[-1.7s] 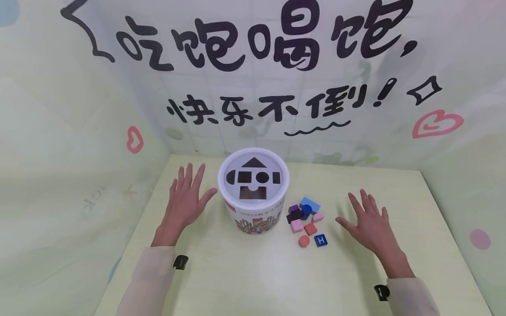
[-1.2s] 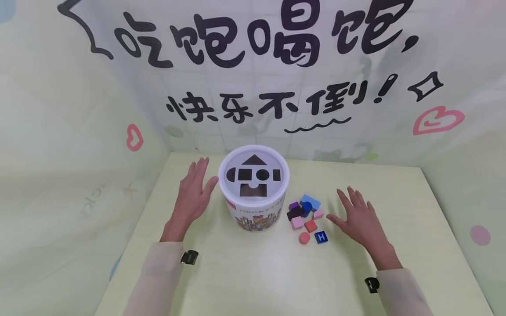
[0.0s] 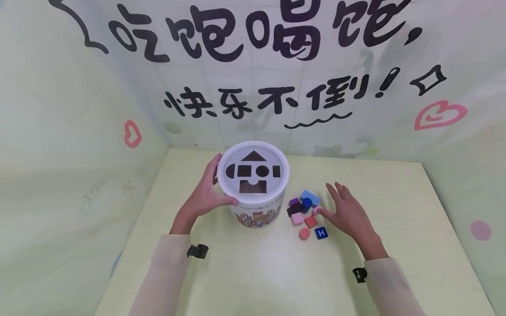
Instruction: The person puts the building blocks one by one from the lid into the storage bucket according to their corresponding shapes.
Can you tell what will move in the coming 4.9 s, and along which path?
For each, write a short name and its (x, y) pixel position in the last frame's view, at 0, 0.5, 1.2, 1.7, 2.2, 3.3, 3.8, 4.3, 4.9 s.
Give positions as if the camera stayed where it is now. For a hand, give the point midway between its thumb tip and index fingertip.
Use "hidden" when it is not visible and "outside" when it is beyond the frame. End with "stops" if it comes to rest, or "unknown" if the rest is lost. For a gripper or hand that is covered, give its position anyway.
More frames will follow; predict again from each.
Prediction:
dark blue cylinder block: (306, 205) (306, 205) (306, 205) (307, 204) (308, 201) (311, 185) (310, 176) (305, 172) (298, 161)
right hand: (315, 198) (311, 199) (305, 201) (300, 202) (300, 200) (305, 184) (304, 176) (300, 171) (293, 161)

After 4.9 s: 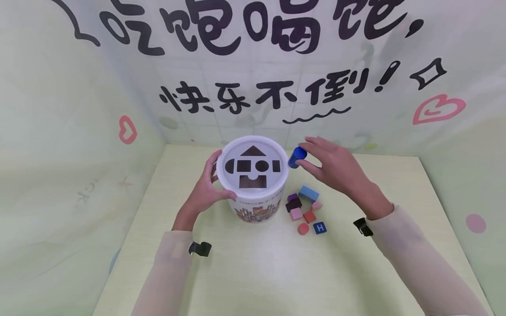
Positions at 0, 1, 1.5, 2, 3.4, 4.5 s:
dark blue cylinder block: (297, 157) (268, 157) (263, 159) hidden hidden hidden
right hand: (291, 157) (261, 154) (256, 157) (257, 157) (291, 155) (306, 184)

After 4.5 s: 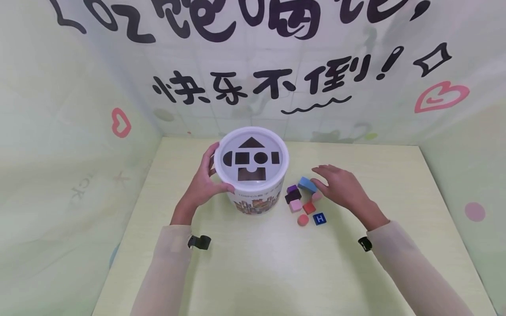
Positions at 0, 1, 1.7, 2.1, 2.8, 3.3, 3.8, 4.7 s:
pink semicircle block: (316, 197) (316, 197) (316, 195) (315, 196) (317, 195) (322, 190) (326, 181) (319, 166)
right hand: (305, 177) (311, 195) (307, 199) (307, 199) (307, 197) (314, 189) (318, 179) (311, 168)

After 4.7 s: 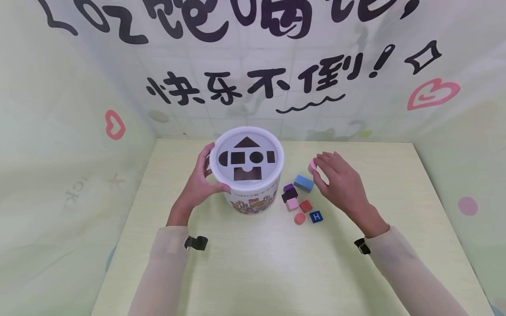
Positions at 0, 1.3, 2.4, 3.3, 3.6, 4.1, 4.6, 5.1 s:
pink semicircle block: (313, 164) (273, 149) (237, 148) (222, 154) (221, 155) (222, 156) hidden hidden
right hand: (306, 166) (266, 150) (230, 150) (213, 155) (213, 155) (214, 156) (219, 156) (224, 153)

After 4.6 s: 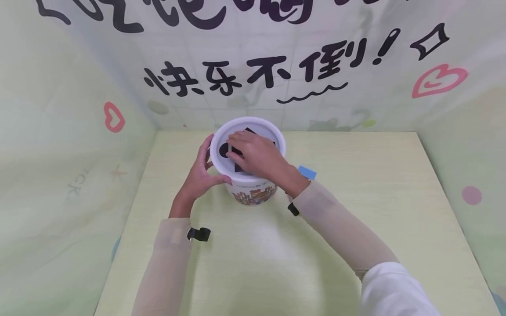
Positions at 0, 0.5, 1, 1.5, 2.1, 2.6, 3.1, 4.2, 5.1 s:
right hand: (219, 148) (224, 145) (237, 140) (260, 135) (279, 138) (286, 145) (292, 153) (298, 172) (297, 175)

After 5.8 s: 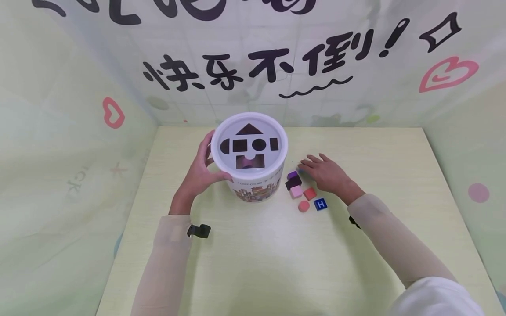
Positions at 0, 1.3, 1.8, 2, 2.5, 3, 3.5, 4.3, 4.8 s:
light blue arch block: (304, 169) (308, 168) (306, 164) (306, 162) (308, 157) (306, 146) (302, 143) (285, 147) (271, 150)
right hand: (300, 173) (298, 169) (298, 165) (298, 163) (299, 158) (299, 148) (295, 145) (277, 149) (264, 152)

